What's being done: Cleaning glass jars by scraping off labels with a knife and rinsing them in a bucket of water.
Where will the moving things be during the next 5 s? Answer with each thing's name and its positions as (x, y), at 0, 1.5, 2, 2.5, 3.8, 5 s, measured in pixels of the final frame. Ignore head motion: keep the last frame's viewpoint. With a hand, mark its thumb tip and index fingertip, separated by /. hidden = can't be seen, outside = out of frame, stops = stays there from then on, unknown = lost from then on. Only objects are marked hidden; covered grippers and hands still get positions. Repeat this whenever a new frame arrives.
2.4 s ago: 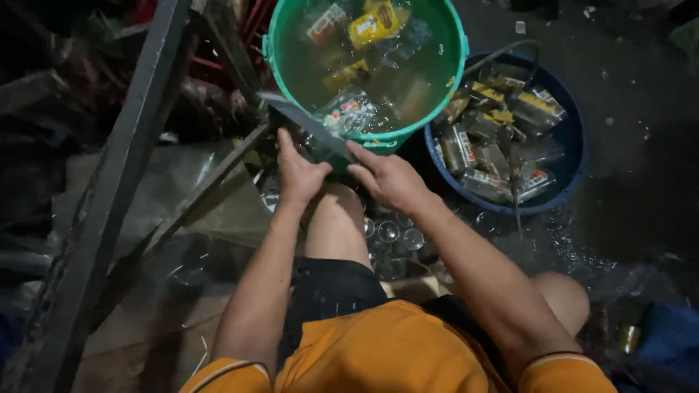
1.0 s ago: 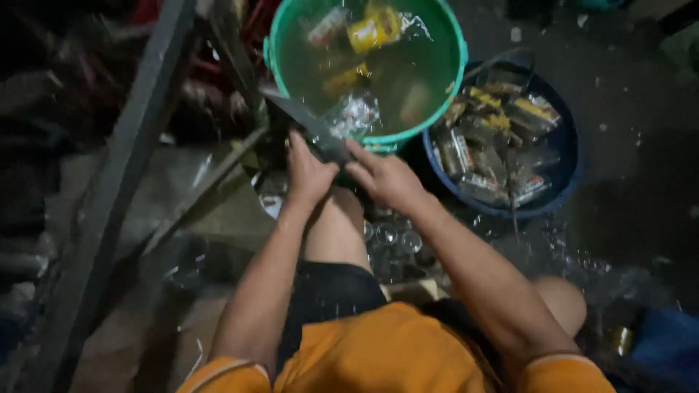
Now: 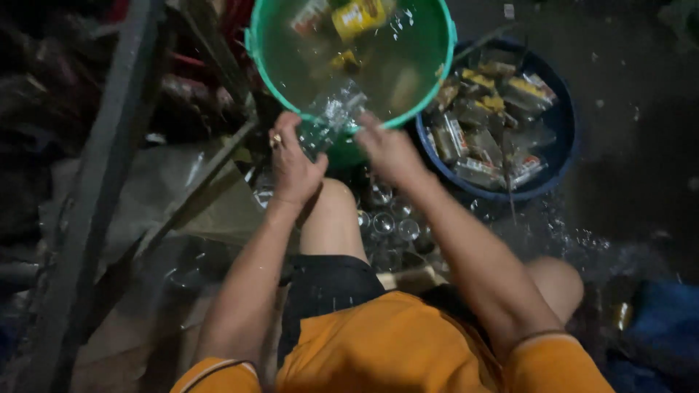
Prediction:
large kitchen knife: (347, 107) (324, 132) (345, 99) (356, 94) (319, 124) (313, 131)
left hand: (320, 161)/(302, 126) (324, 145)/(294, 107) (321, 152)/(291, 113) (318, 146)/(289, 112) (322, 154)/(301, 109) (319, 151)/(292, 117)
right hand: (354, 154)/(353, 137) (350, 167)/(347, 141) (347, 147)/(343, 132) (353, 145)/(351, 128) (349, 158)/(348, 138) (348, 167)/(345, 144)

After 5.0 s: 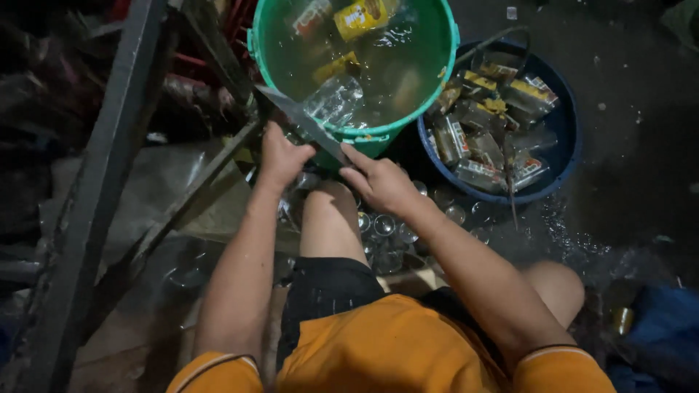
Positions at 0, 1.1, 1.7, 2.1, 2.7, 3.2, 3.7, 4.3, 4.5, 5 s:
large kitchen knife: (312, 130) (358, 92) (358, 109) (359, 122) (306, 132) (317, 121) (356, 98) (356, 98) (347, 106) (355, 107)
clear glass jar: (324, 110) (330, 117) hidden hidden (314, 123) (327, 118) (324, 121) (321, 123) (322, 116) (318, 118)
right hand: (348, 167)/(344, 143) (361, 142)/(360, 124) (315, 135)/(309, 139) (366, 156)/(359, 142) (344, 169)/(337, 145) (354, 162)/(348, 140) (361, 156)/(361, 132) (360, 152)/(359, 131) (355, 161)/(350, 138) (353, 158)/(351, 140)

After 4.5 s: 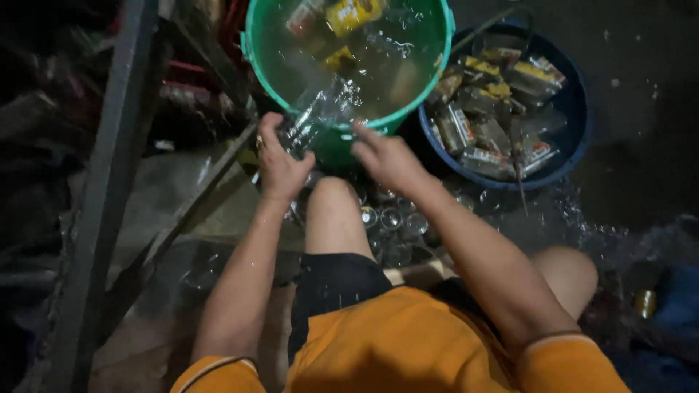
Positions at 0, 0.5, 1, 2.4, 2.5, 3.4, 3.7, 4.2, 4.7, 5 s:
large kitchen knife: (340, 106) (347, 107) (347, 101) (312, 143) (350, 115) (134, 206) (311, 145) (328, 127) (324, 130) (324, 135)
clear glass jar: (317, 118) (313, 120) (309, 119) (319, 110) (316, 119) (115, 206) (297, 122) (296, 129) (286, 124) (286, 126)
left hand: (307, 159)/(281, 120) (311, 156)/(279, 118) (314, 153)/(277, 120) (320, 153)/(284, 121) (324, 154)/(286, 124) (120, 255)/(119, 275) (264, 136)/(294, 141) (268, 136)/(295, 144) (254, 138)/(292, 142) (256, 141)/(296, 144)
right hand: (350, 161)/(344, 138) (349, 158)/(346, 140) (356, 159)/(352, 135) (350, 177)/(344, 151) (360, 161)/(357, 139) (196, 232)/(176, 211) (350, 179)/(341, 154) (350, 164)/(344, 139) (339, 167)/(332, 141) (348, 172)/(342, 148)

